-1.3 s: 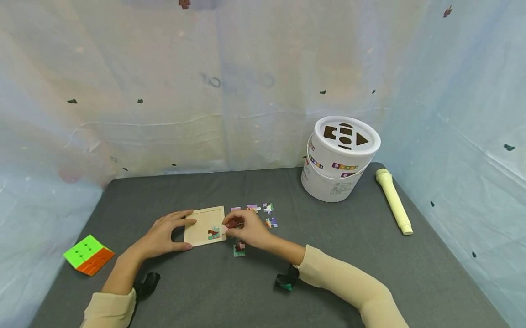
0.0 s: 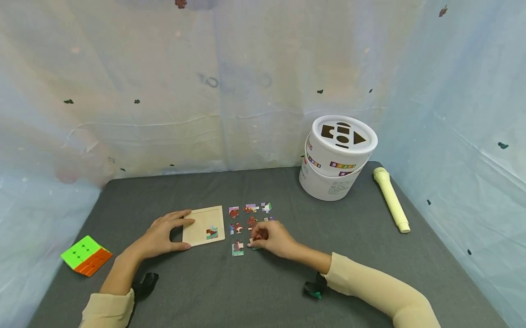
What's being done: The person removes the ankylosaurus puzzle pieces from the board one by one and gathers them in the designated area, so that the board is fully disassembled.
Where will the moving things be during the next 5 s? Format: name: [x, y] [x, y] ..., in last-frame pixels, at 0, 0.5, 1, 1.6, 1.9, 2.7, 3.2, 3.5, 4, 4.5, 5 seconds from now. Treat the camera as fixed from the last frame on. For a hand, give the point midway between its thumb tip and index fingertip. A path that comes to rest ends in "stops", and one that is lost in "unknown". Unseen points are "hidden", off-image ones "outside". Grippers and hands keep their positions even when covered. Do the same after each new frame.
right hand: [248, 244] [250, 245] [250, 248] [251, 247] [251, 248] [231, 225] [205, 231] stops

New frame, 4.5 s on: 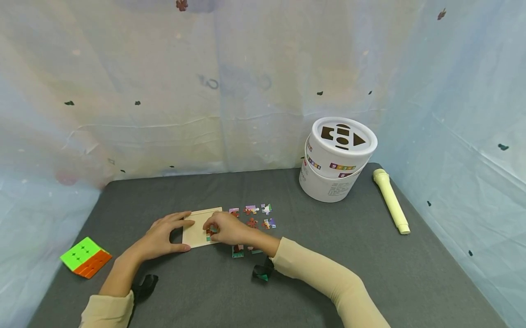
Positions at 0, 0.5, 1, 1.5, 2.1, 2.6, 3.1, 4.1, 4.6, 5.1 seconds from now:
jigsaw corner piece, teal and red-brown: [211, 235] [212, 233] [222, 233] [263, 232] [273, 242] stops
right hand: [202, 236] [205, 235] [216, 234] [255, 233] [267, 243] stops

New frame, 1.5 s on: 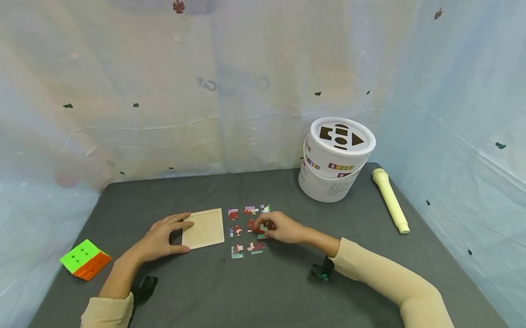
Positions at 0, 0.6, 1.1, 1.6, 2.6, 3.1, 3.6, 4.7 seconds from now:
jigsaw corner piece, teal and red-brown: [262, 232] [272, 243] stops
right hand: [254, 234] [266, 243] stops

